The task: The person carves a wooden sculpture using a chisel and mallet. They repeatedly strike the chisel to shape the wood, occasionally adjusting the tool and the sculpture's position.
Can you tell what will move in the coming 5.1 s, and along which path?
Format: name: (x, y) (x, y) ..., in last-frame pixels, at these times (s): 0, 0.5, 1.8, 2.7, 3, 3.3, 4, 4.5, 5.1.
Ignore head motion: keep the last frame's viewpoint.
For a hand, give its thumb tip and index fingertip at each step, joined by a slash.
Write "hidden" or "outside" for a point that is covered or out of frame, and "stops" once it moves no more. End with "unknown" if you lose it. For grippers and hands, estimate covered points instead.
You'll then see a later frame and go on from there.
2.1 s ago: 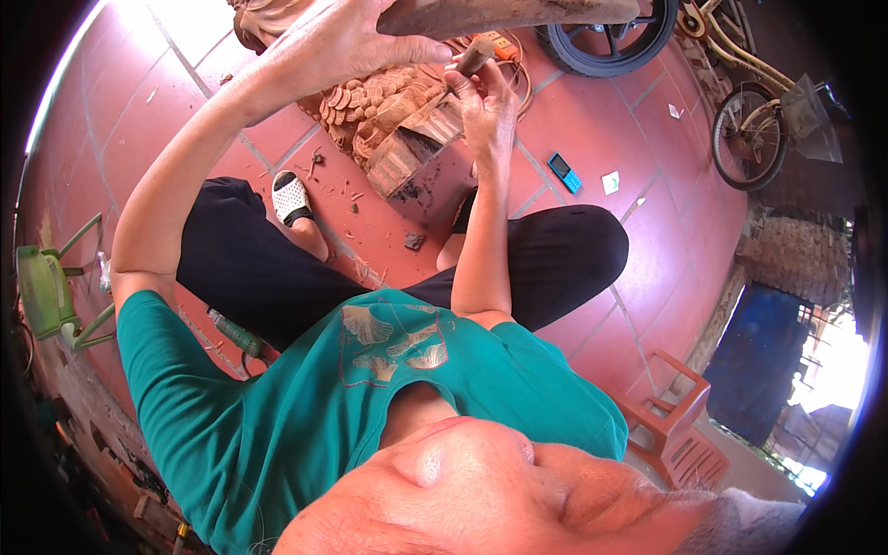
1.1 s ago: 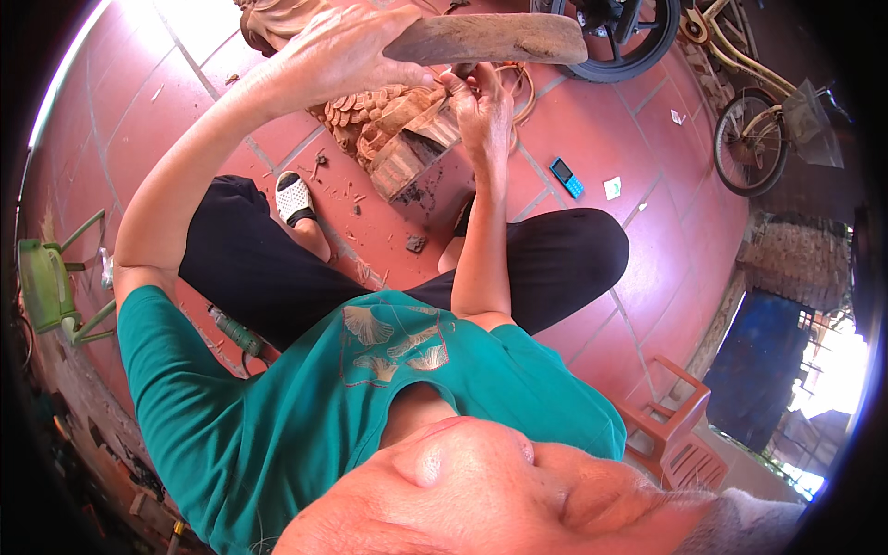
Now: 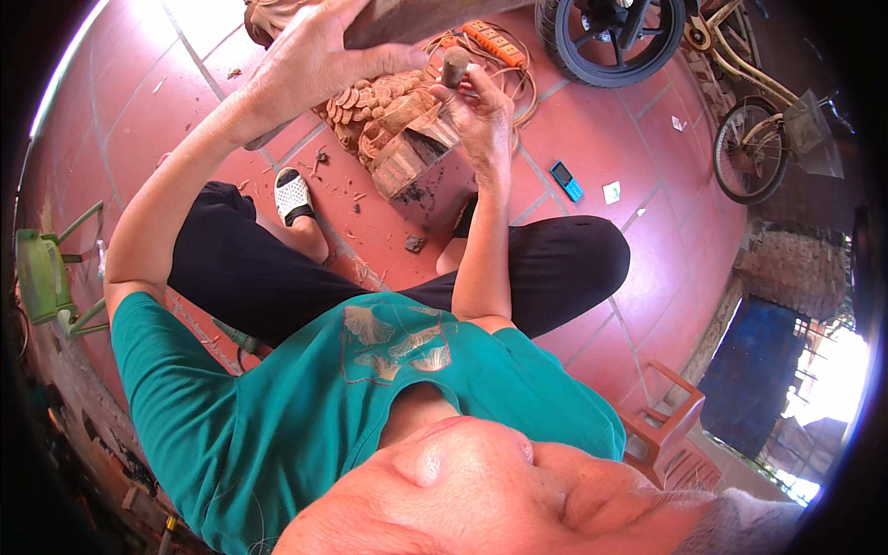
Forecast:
long wooden mallet stick: (386, 21) (389, 30) (376, 68) (391, 68) (405, 61) (418, 45) (429, 26) (433, 24) outside
wooden-handled chisel: (452, 74) (449, 76) (423, 88) (438, 88) (447, 84) (455, 73) (465, 64) (478, 63) (478, 57)
left hand: (420, 64)/(391, 2) (408, 88)/(368, 19) (388, 109)/(355, 68) (409, 108)/(371, 67) (422, 105)/(382, 60) (428, 90)/(409, 43) (450, 69)/(439, 19) (447, 66)/(438, 20) (430, 38)/(408, 6)
right hand: (429, 88)/(444, 70) (429, 91)/(441, 73) (410, 101)/(423, 83) (425, 98)/(435, 76) (427, 94)/(442, 78) (435, 87)/(451, 72) (448, 74)/(450, 66) (470, 61)/(470, 60) (467, 60)/(466, 58)

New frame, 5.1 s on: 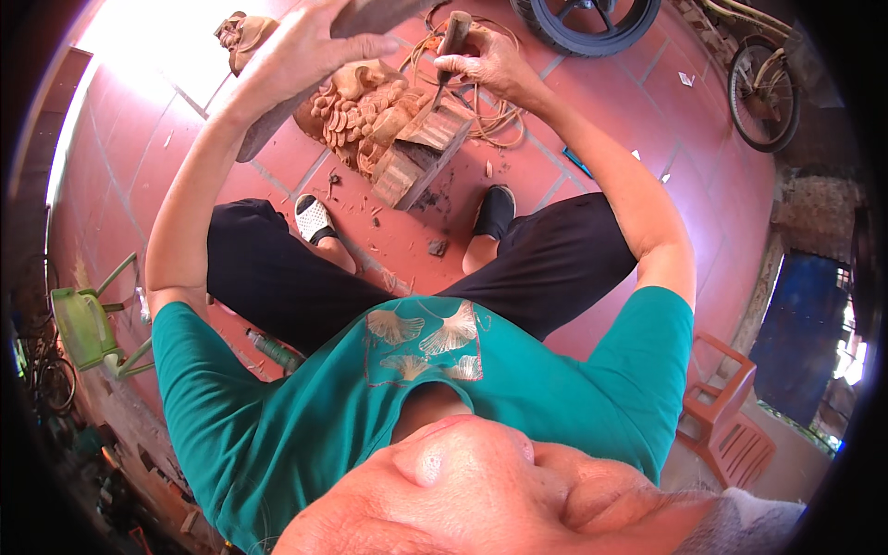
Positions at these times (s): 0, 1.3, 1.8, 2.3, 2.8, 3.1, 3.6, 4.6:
long wooden mallet stick: (352, 18) (371, 42) (341, 31) (339, 45) (320, 94) (320, 144) (364, 181) (372, 181)
wooden-handled chisel: (448, 55) (457, 61) (463, 52) (456, 46) (439, 48) (432, 43) (427, 52) (420, 55)
left hand: (384, 53)/(362, 25) (391, 73)/(363, 34) (372, 55)/(351, 33) (363, 63)/(344, 58) (348, 71)/(345, 89) (339, 144)/(345, 146) (383, 190)/(376, 180) (392, 195)/(385, 197)
right hand: (437, 61)/(438, 59) (446, 59)/(449, 53) (452, 51)/(453, 49) (444, 52)/(450, 48) (429, 51)/(434, 47) (420, 56)/(423, 50) (420, 69)/(415, 56) (420, 74)/(414, 62)

